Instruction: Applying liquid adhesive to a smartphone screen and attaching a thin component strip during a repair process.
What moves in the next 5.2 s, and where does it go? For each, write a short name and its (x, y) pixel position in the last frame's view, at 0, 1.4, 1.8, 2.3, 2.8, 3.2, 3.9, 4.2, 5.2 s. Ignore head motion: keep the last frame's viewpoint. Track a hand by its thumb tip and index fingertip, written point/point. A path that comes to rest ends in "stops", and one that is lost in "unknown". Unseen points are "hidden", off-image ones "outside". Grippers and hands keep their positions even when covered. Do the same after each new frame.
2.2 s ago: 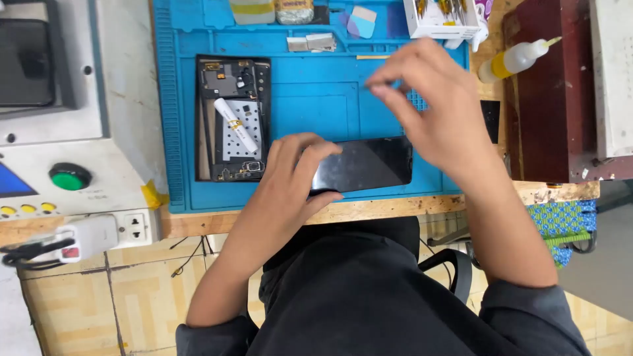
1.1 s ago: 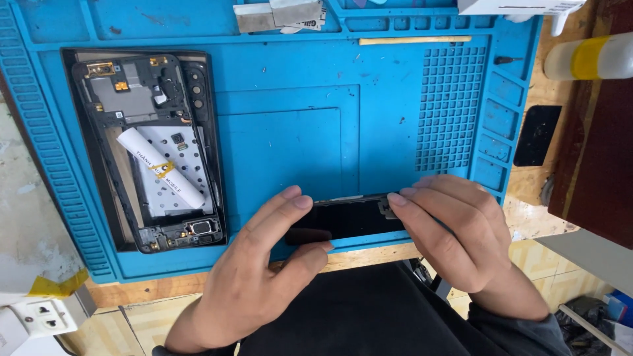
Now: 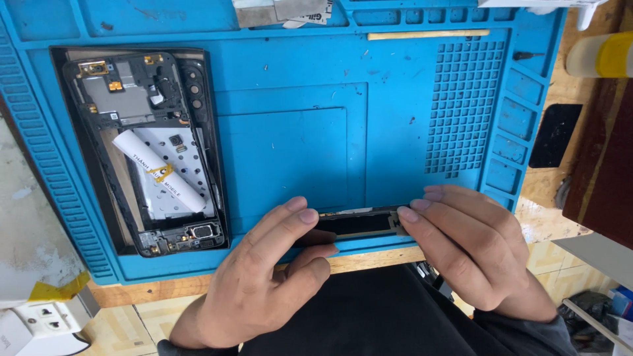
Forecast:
black smartphone screen: (372, 225) (368, 209) (367, 210) (369, 210) (366, 212) (368, 211) (365, 199) stops
thin dark razor blade: (398, 222) (389, 182) (388, 188) (389, 190) (392, 197) (391, 196) (396, 182) (389, 178) (388, 178)
left hand: (326, 251)/(322, 260) (326, 248)/(311, 185) (327, 253)/(318, 192) (328, 258)/(326, 261) (316, 243)/(333, 222) (306, 244)/(330, 224) (332, 227)/(317, 244) (325, 232)/(328, 241) (338, 224)/(317, 241)
right hand: (407, 224)/(408, 211) (393, 189)/(390, 176) (394, 196)/(390, 176) (397, 190)/(393, 178) (395, 197)/(392, 188) (394, 203)/(391, 187) (401, 187)/(394, 175) (393, 180)/(387, 168) (391, 182)/(387, 170)

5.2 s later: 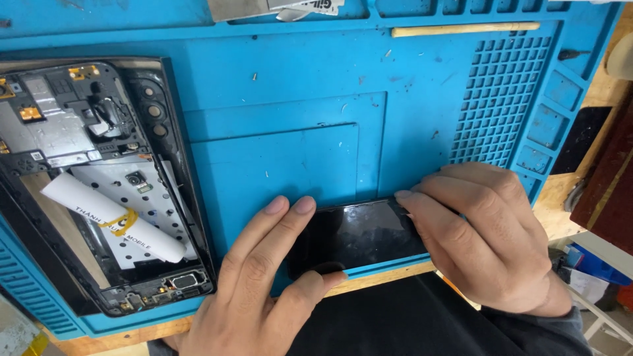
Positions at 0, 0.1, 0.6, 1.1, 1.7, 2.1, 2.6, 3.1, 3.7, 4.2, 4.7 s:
black smartphone screen: (376, 232) (375, 232) (373, 236) (376, 241) (380, 249) (386, 270) (389, 281) (412, 306) (413, 336) (409, 333) (416, 341)
thin dark razor blade: (401, 203) (400, 202) (389, 203) (387, 205) (404, 204) (411, 219) (410, 228) (424, 274) stops
needle-tip squeeze bottle with yellow band: (622, 57) (622, 57) (622, 57) (622, 57) (622, 57) (622, 57) (622, 57) outside (485, 193) (443, 217) outside
left hand: (344, 267)/(320, 292) (334, 269)/(323, 287) (327, 268)/(329, 282) (337, 273)/(311, 292) (345, 292)/(303, 304) (348, 306)/(312, 325) (353, 317)/(319, 337) (357, 340)/outside outside outside outside/(379, 336)
right hand: (407, 213)/(402, 197) (409, 208)/(402, 198) (396, 213)/(389, 195) (394, 214)/(385, 199) (414, 215)/(409, 204) (417, 230)/(417, 221) (413, 239)/(418, 233) outside outside (473, 337)/(493, 295) outside

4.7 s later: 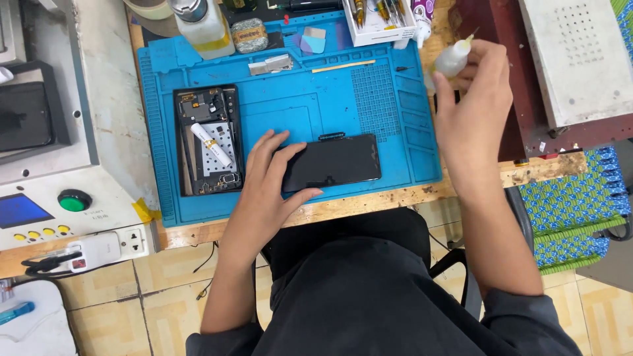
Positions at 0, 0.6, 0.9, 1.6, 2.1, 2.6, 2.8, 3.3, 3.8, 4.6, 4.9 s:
thin dark razor blade: (332, 136) (332, 136) (340, 160) (342, 160) (342, 158) (341, 159) (340, 157) (340, 153) (340, 152) (334, 135) (334, 135)
needle-tip squeeze bottle with yellow band: (449, 61) (455, 59) (455, 59) (455, 59) (455, 59) (455, 59) (455, 59) (455, 59) (455, 59) (449, 67) (382, 169)
left hand: (319, 191)/(306, 146) (319, 184)/(306, 146) (318, 177)/(307, 152) (312, 172)/(309, 153) (312, 169)/(308, 152) (311, 171)/(308, 147) (311, 173)/(307, 147) (312, 173)/(307, 148) (312, 173)/(307, 148) (320, 183)/(310, 135) (326, 185)/(299, 133)
right hand: (437, 74)/(462, 51) (335, 175)/(336, 143) (338, 165)/(338, 153) (343, 153)/(339, 149) (339, 151)/(339, 147) (338, 153)/(340, 151) (338, 151)/(338, 151) (335, 153)/(337, 149) (335, 150)/(336, 147) (426, 68)/(458, 79) (363, 183)/(375, 154)

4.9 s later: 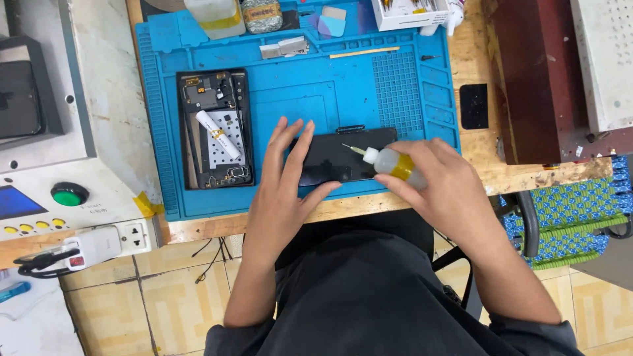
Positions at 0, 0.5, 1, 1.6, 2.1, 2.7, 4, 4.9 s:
black smartphone screen: (344, 155) (344, 157) (343, 159) (342, 156) (340, 151) (328, 138) (326, 130) (322, 128)
thin dark razor blade: (350, 129) (350, 129) (350, 129) (343, 130) (344, 126) (334, 119) (334, 120) (327, 116)
needle-tip squeeze bottle with yellow band: (398, 166) (403, 157) (488, 52) (480, 57) stops
left hand: (340, 183)/(314, 127) (339, 186)/(310, 127) (336, 187)/(328, 156) (335, 183)/(329, 153) (335, 178)/(329, 149) (326, 161)/(310, 142) (322, 142)/(297, 157) (318, 146)/(291, 155)
right hand: (380, 182)/(393, 151) (384, 171)/(397, 140) (469, 65)/(495, 45) (345, 130)/(345, 128) (346, 124)/(343, 122) (338, 120)/(336, 118) (338, 118)/(336, 116) (325, 114)/(330, 117)

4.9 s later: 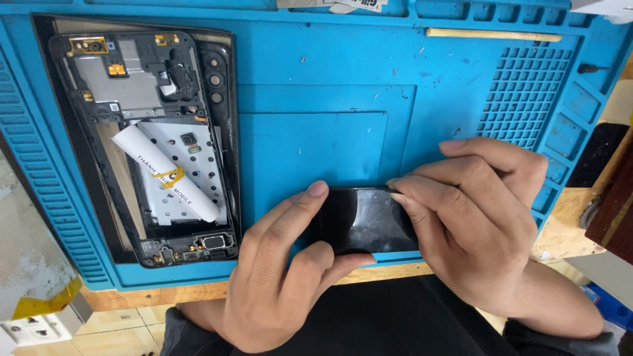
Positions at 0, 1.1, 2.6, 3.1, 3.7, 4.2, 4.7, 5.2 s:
black smartphone screen: (384, 220) (401, 248) (416, 307) (414, 292) (411, 280) (410, 274) (416, 297) outside
thin dark razor blade: (394, 188) (415, 206) (433, 324) (433, 317) (428, 293) (426, 292) (422, 301) outside
left hand: (375, 263)/(319, 259) (385, 285)/(362, 236) (387, 293)/(366, 325) (376, 285)/(364, 318) (377, 281)/(360, 316) (384, 290)/(363, 314) (387, 306)/(364, 326) outside
right hand: (394, 191)/(396, 187) (409, 215)/(415, 202) (453, 330)/(450, 322) (441, 320)/(441, 312) (438, 298)/(437, 292) (438, 292)/(439, 286) (429, 296)/(437, 303) outside

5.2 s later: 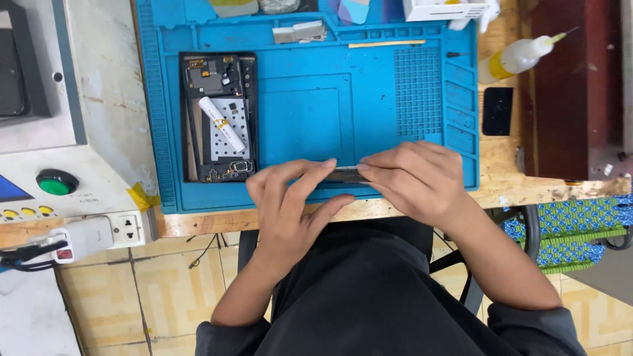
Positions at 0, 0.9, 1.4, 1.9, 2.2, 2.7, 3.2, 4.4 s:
black smartphone screen: (352, 175) (373, 195) (372, 193) (371, 193) (371, 189) (362, 184) (337, 176) (341, 172)
thin dark razor blade: (350, 176) (364, 204) (365, 205) (363, 204) (363, 200) (358, 184) (345, 176) (350, 175)
needle-tip squeeze bottle with yellow band: (514, 58) (521, 90) (440, 205) (436, 196) (508, 127) (514, 59) (479, 61) (479, 61)
left hand: (354, 196)/(330, 164) (349, 190)/(356, 194) (351, 192)/(354, 190) (351, 193)/(354, 188) (350, 189)/(354, 182) (359, 194)/(350, 173) (349, 186)/(337, 165) (343, 178)/(336, 164)
right hand: (360, 175)/(362, 169) (510, 88)/(559, 93) (422, 237)/(409, 184) (418, 226)/(406, 184) (478, 139)/(507, 112) (503, 74)/(533, 49) (357, 177)/(352, 168) (358, 170)/(358, 170)

